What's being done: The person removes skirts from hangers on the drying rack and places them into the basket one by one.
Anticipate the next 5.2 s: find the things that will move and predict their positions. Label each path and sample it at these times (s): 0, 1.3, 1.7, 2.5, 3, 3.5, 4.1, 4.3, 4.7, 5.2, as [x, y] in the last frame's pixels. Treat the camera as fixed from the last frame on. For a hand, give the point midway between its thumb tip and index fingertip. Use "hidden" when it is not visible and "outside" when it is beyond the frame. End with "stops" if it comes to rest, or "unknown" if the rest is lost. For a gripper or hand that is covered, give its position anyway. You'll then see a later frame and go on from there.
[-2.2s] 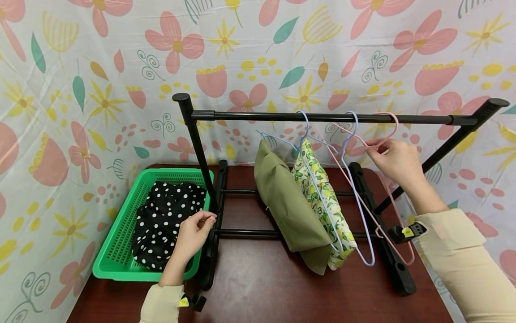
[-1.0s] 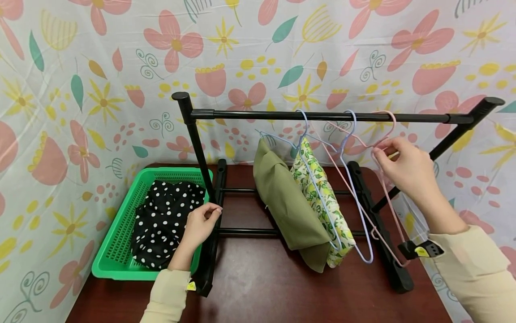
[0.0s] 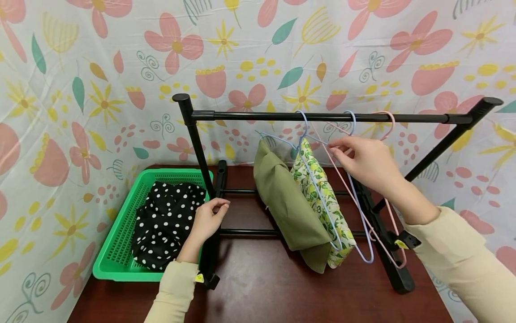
olive green skirt: [288, 204] [288, 204] [288, 204] [288, 204] [290, 204] [288, 200] [285, 198] [284, 198] [279, 200] [276, 199]
light blue wire hanger: [302, 162] [302, 162] [302, 162] [302, 162] [302, 162] [300, 158] [297, 157] [295, 158] stops
left hand: [237, 204] [249, 202] [251, 204] [253, 208] [254, 207] [255, 206] [255, 203] [255, 202] [257, 200] [260, 203]
right hand: [339, 148] [307, 151] [304, 153] [306, 153] [304, 148] [304, 142] [302, 145] [297, 144] [290, 144] [296, 148]

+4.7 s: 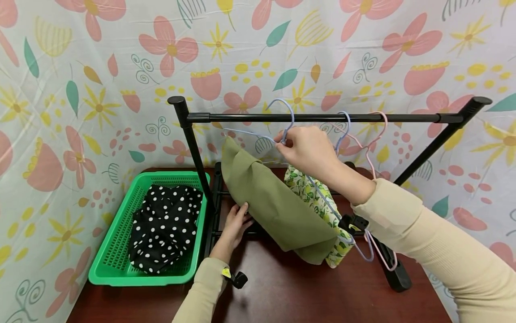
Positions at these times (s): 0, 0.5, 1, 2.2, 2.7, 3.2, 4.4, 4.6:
olive green skirt: [276, 201] [273, 200] [269, 199] [264, 201] [258, 199] [253, 194] [238, 186] [235, 185]
light blue wire hanger: [286, 160] [287, 160] [293, 159] [298, 161] stops
left hand: [254, 202] [257, 204] [252, 205] [234, 199] [227, 194] [215, 190] [183, 185] [178, 183]
right hand: [286, 145] [291, 149] [299, 148] [306, 150] [303, 150] [303, 149] [307, 146] [309, 146]

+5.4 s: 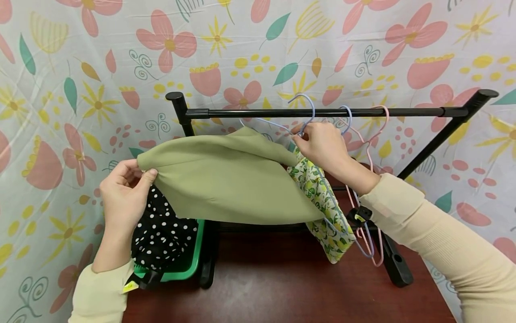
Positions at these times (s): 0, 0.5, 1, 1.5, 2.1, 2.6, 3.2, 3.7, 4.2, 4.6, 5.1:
olive green skirt: [228, 179] [223, 175] [216, 175] [192, 174] [144, 209] [129, 210] [117, 210] [128, 216] [146, 222] [159, 224] [164, 224]
light blue wire hanger: [300, 155] [301, 156] [300, 156] [301, 156] [307, 152] [309, 152] [310, 151] [309, 149] [310, 148] [312, 148] [319, 148]
left hand: [160, 167] [149, 158] [139, 151] [126, 145] [81, 153] [45, 164] [27, 168] [65, 167] [104, 172] [127, 180] [138, 190]
right hand: [304, 141] [307, 143] [310, 145] [309, 144] [316, 141] [317, 141] [318, 140] [309, 133] [310, 128] [314, 133] [326, 137]

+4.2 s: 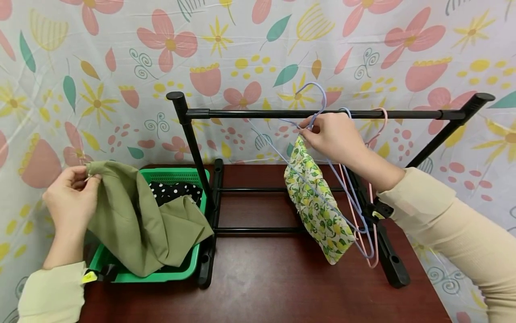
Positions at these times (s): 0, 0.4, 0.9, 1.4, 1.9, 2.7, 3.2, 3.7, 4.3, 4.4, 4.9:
olive green skirt: [145, 222] [158, 224] [164, 224] [165, 224] [165, 225] [171, 222] stops
light blue wire hanger: [310, 149] [312, 149] [318, 149] [328, 151] [346, 154] [366, 155] [380, 152] [390, 148] [410, 144] [415, 144] [428, 149]
left hand: [103, 171] [126, 179] [137, 189] [141, 192] [146, 205] [155, 214] [161, 216] [162, 216] [160, 215] [160, 214] [163, 210]
right hand: [309, 129] [314, 134] [325, 138] [341, 141] [347, 138] [375, 142] [399, 144] [420, 146] [449, 149] [453, 150] [470, 157]

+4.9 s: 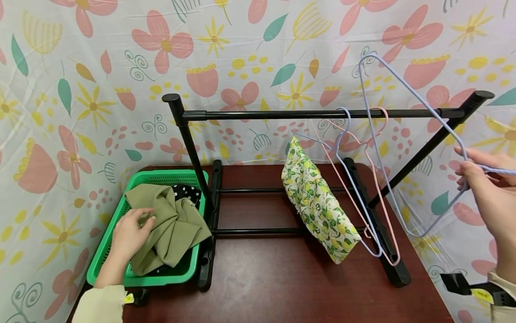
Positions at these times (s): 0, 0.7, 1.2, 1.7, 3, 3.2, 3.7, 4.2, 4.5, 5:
light blue wire hanger: [427, 148] [447, 159] [443, 174] [436, 190] [425, 193] [423, 188] [418, 181] [412, 173] [408, 167] [399, 159]
left hand: [162, 213] [168, 210] [173, 208] [178, 207] [182, 209] [184, 209] [193, 209] [199, 208] [203, 208] [212, 206]
right hand: [470, 156] [489, 171] [485, 185] [474, 202] [451, 194] [448, 187] [435, 172] [425, 161] [420, 156] [408, 149]

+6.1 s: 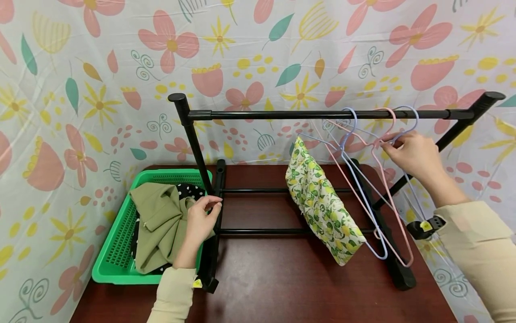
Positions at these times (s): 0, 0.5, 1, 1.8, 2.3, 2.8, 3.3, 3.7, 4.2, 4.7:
left hand: [229, 202] [231, 202] [232, 203] [235, 199] [240, 196] [244, 197] [248, 198] [252, 198] [256, 201] [257, 202]
right hand: [396, 149] [394, 152] [391, 152] [412, 152] [389, 152] [362, 150] [349, 152] [347, 153] [342, 150] [343, 149]

